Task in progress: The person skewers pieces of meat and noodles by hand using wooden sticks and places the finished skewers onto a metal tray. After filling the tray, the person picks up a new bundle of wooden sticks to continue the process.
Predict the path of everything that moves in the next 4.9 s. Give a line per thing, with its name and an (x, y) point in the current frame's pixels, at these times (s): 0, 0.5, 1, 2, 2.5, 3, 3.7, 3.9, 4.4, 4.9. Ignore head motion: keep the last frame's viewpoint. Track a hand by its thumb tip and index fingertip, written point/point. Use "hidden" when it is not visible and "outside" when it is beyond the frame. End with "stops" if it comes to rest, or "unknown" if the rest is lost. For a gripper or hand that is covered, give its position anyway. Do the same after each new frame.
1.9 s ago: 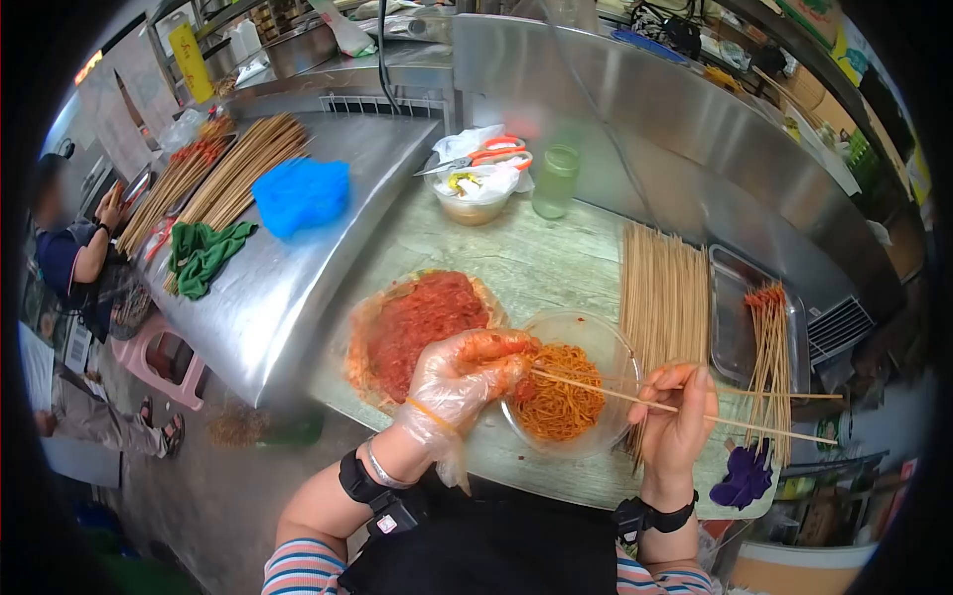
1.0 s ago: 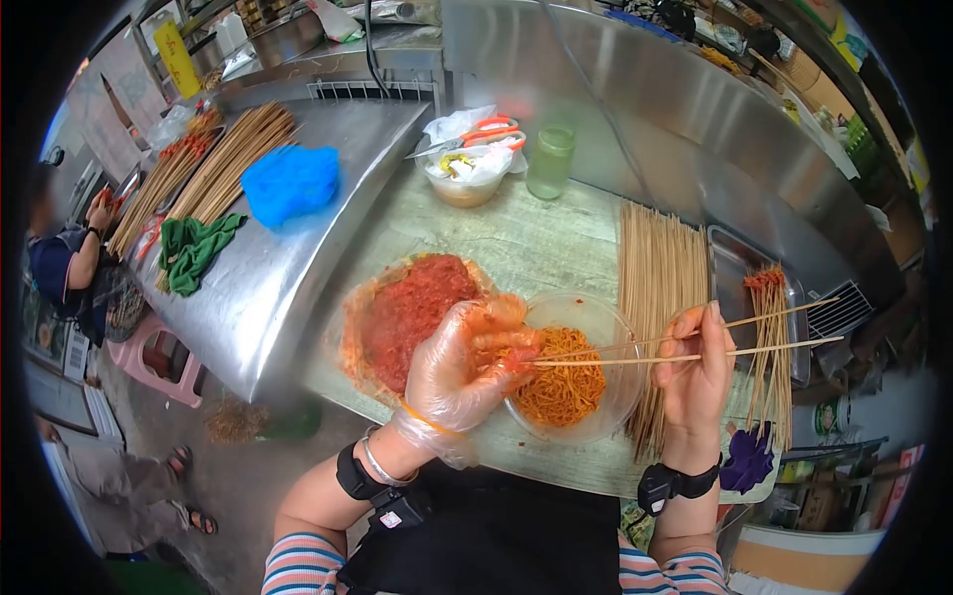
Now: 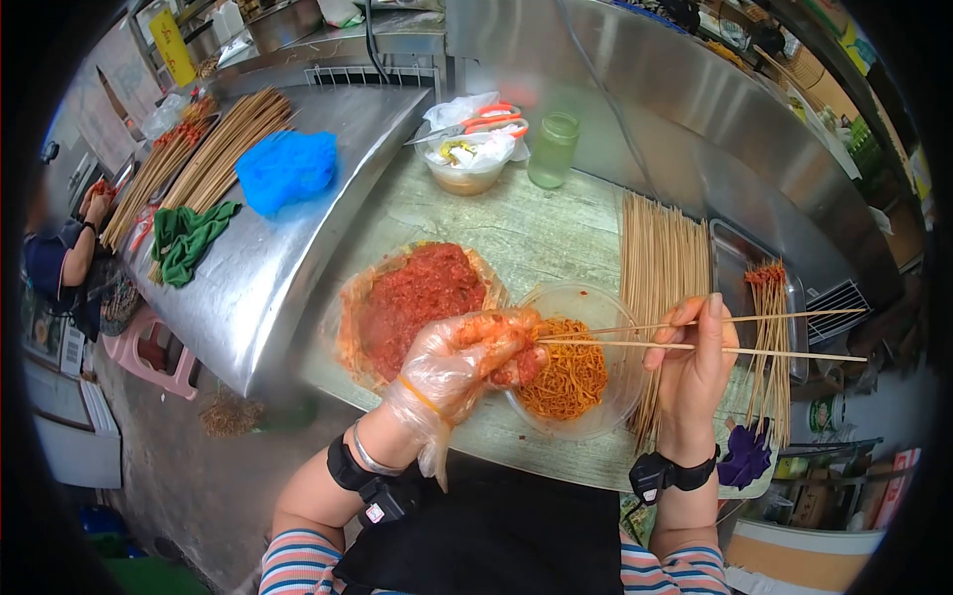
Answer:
pair of wooden skewers: (694, 336) (679, 388) (657, 416) (610, 459) (622, 457) (780, 325) (765, 350) hidden hidden hidden
piece of marinated meat: (521, 357) (504, 325) (492, 318) (480, 307) (686, 270) (773, 253) (759, 277) hidden hidden hidden
left hand: (513, 337)/(527, 325) (475, 312)/(498, 289) (465, 309)/(483, 284) (468, 313)/(477, 284) (460, 318)/(469, 290) (403, 316)/(397, 285) (398, 318)/(392, 290) (401, 319)/(397, 293) (406, 320)/(402, 300) (405, 323)/(404, 305)
right hand: (724, 298)/(685, 318) (732, 372)/(686, 373) (700, 429)/(649, 399) (586, 470)/(583, 433) (528, 392)/(537, 373) (794, 343)/(785, 327) (761, 383)/(785, 350) (776, 391)/(799, 361) (691, 315)/(700, 319) (712, 309)/(710, 315)

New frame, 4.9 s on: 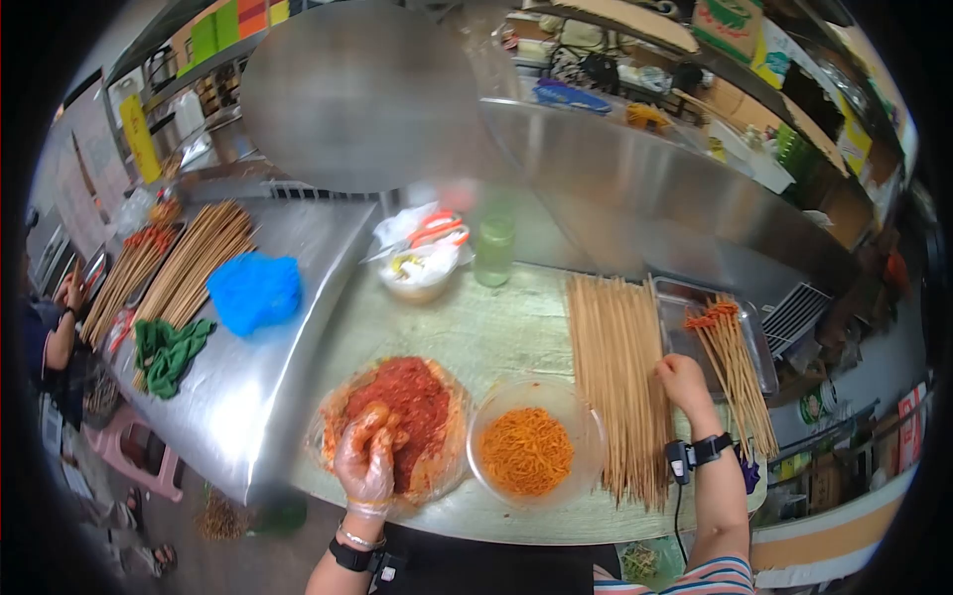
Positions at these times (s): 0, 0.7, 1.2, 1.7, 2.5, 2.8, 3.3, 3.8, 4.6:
pair of wooden skewers: (661, 372) (634, 403) (630, 441) (623, 462) (639, 458) (641, 459) (645, 460) (631, 460) (631, 462)
piece of marinated meat: hidden hidden hidden hidden hidden hidden hidden (375, 385) (370, 410)
left hand: (383, 433)/(380, 417) (323, 425)/(322, 408) (325, 433)/(327, 419) (377, 391)/(375, 378) (391, 385)/(390, 374) (388, 381)/(383, 373) (391, 383)/(391, 370) (374, 379)/(380, 382) (375, 418)/(367, 410)
right hand: (662, 365)/(662, 370) (666, 371)/(653, 375) (631, 412)/(613, 431) (595, 438)/(578, 454) (589, 438)/(573, 452) stops

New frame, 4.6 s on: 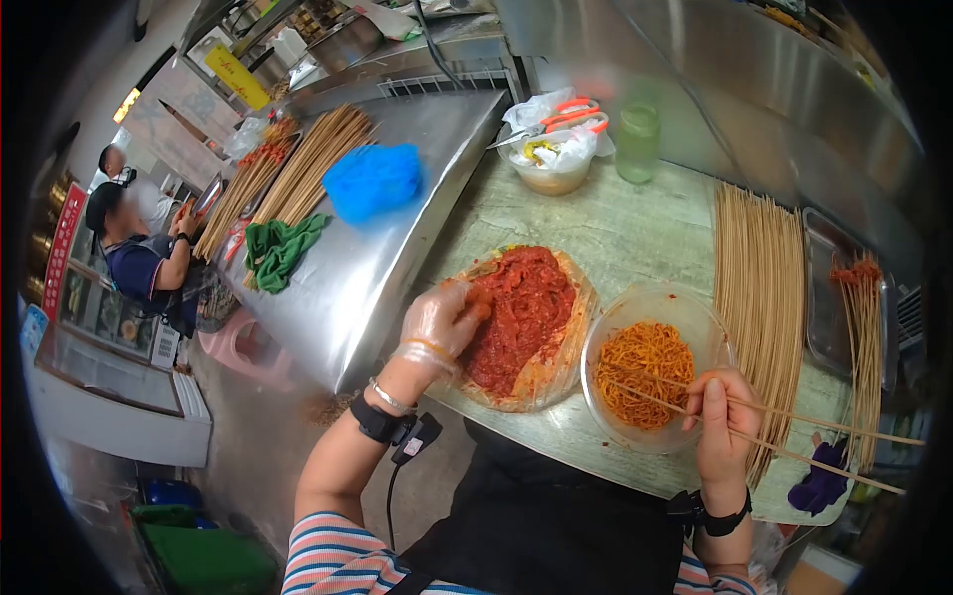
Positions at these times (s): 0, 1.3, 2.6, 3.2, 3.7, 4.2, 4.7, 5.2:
pair of wooden skewers: (752, 424) (757, 426) (805, 405) (810, 390) (810, 402) (805, 399) (789, 381) (789, 403)
piece of marinated meat: (481, 302) (482, 312) (510, 346) (518, 345) (521, 349) (524, 349) (521, 345) (553, 353)
pinch of orange noodles: hidden hidden hidden hidden hidden hidden (658, 331) (657, 300)
left hand: (485, 311)/(479, 301) (483, 299)/(489, 296) (521, 355)/(521, 342) (525, 356)/(529, 344) (525, 356)/(529, 341) (529, 357)/(532, 343) (526, 354)/(529, 347) (531, 332)/(571, 331)
right hand: (712, 381)/(694, 392) (710, 382)/(695, 393) (784, 366)/(750, 380) (802, 348)/(769, 359) (794, 357)/(765, 368) (791, 355)/(753, 375) (815, 351)/(779, 363) (843, 393)/(797, 393)

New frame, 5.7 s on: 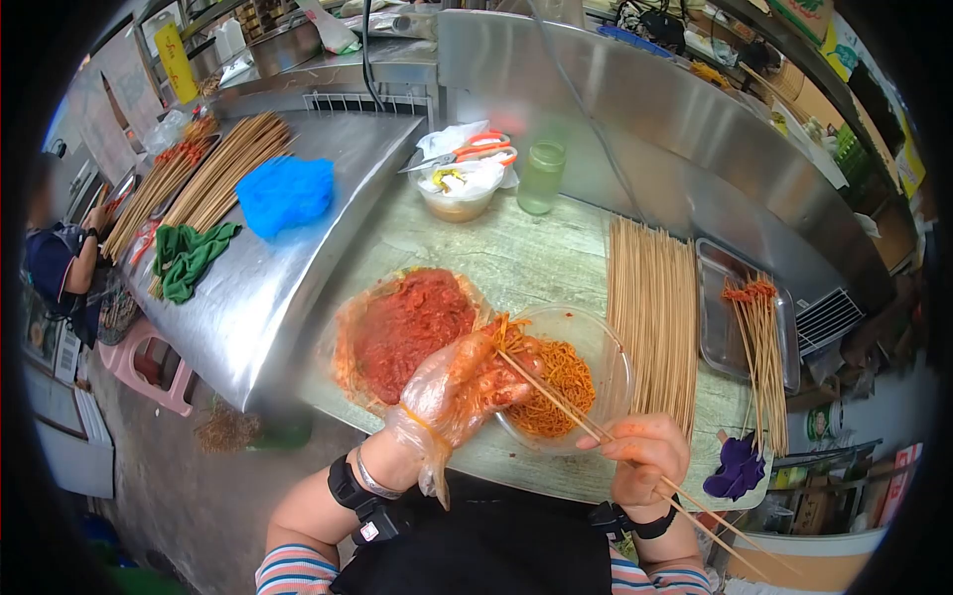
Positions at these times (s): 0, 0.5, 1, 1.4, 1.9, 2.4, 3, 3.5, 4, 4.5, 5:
pair of wooden skewers: (633, 461) (632, 463) (655, 400) (662, 390) (656, 382) (653, 387) (650, 369) (666, 372) (670, 355) (638, 415) (564, 464)
piece of marinated meat: (503, 366) (497, 369) (494, 378) (492, 382) (496, 382) (491, 389) (493, 394) (497, 387) (487, 388) (452, 353) (435, 339)
pinch of orange noodles: (508, 332) (503, 342) (500, 355) (504, 367) (506, 366) (496, 367) (494, 373) hidden hidden hidden hidden
left hand: (478, 341)/(511, 331) (487, 351)/(502, 337) (495, 373)/(502, 356) (485, 377)/(493, 359) (488, 376)/(494, 360) (485, 370)/(498, 356) (486, 386)/(506, 366) (494, 381)/(504, 357) (473, 367)/(492, 365) (419, 330)/(441, 314) (420, 336)/(429, 313)
right hand: (646, 477)/(611, 447) (635, 477)/(595, 453) (704, 375)/(660, 387) (718, 365)/(683, 379) (691, 357)/(661, 369) (688, 359)/(648, 376) (682, 334)/(652, 353) (689, 335)/(651, 359) (674, 324)/(640, 352) (658, 399)/(605, 399) (528, 463)/(522, 440)

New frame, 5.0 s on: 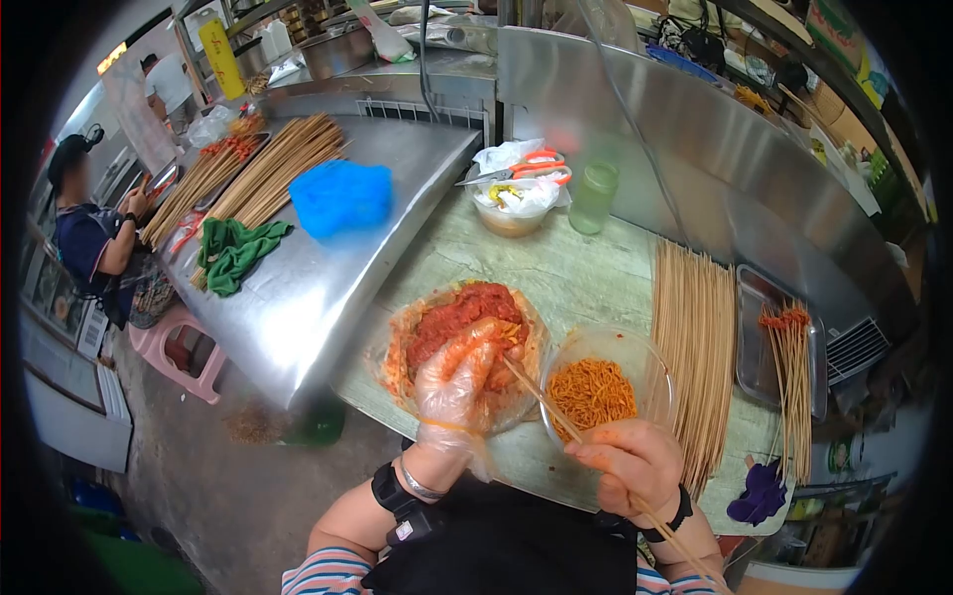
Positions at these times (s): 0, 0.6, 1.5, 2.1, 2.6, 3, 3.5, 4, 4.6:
pair of wooden skewers: (618, 476) (745, 381) hidden hidden hidden hidden hidden hidden hidden
pair of wooden skewers: hidden hidden hidden (740, 365) (786, 362) (724, 354) (705, 415) (695, 419) (703, 421)
piece of marinated meat: (499, 353) (689, 269) hidden hidden hidden hidden hidden hidden hidden
left hand: (485, 349)/(494, 328) (437, 339)/(431, 306) (447, 354)/(444, 334) (454, 356)/(454, 336) (460, 361)/(459, 343) (464, 361)/(464, 343) (434, 349)/(436, 327) (430, 347)/(428, 336) (457, 306)/(456, 298)
right hand: (584, 474)/(581, 453) (760, 395)/(749, 383) (713, 361)/(722, 362) (743, 356)/(741, 363) (833, 334)/(823, 329) (693, 362)/(682, 374) (676, 379)/(650, 398) (671, 386)/(644, 402) (668, 388)/(644, 405)

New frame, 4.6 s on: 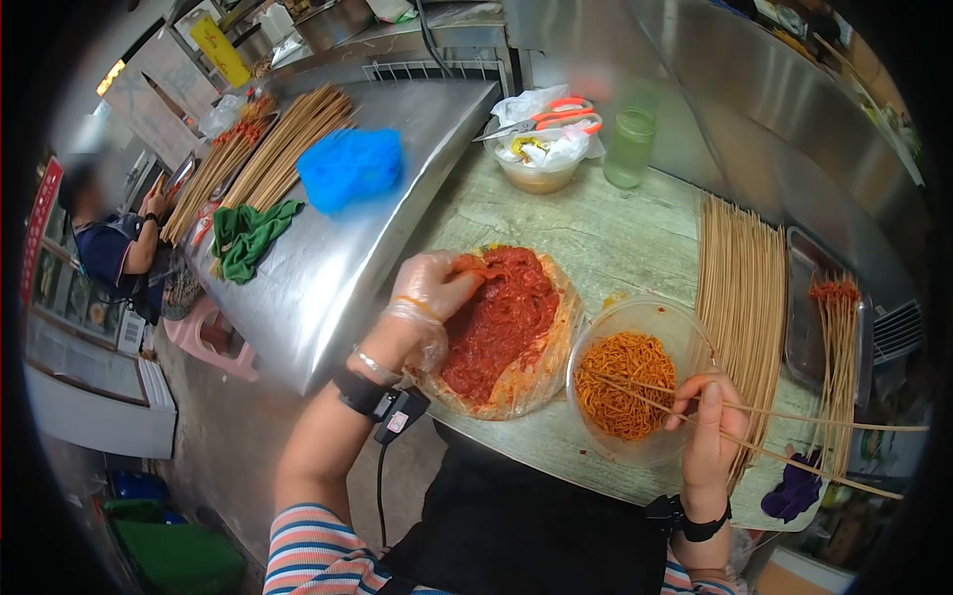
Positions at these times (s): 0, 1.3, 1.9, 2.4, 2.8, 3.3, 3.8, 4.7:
pair of wooden skewers: (748, 425) (749, 429) (811, 426) (790, 392) (780, 382) (801, 394) (787, 384) (813, 395)
piece of marinated meat: (479, 271) (463, 304) (505, 334) (513, 352) (516, 360) (520, 363) stops
left hand: (475, 276)/(475, 267) (458, 304)/(473, 299) (492, 335)/(503, 326) (504, 342)/(506, 338) (495, 337)/(505, 338) (489, 338)/(502, 328) (499, 342)/(508, 332) (491, 342)/(505, 327)
right hand: (712, 382)/(684, 398) (708, 382)/(682, 398) (783, 383)/(747, 392) (749, 350)/(715, 373) (797, 351)/(759, 365) (770, 351)/(737, 368) (779, 349)/(741, 365) (795, 357)/(760, 373)

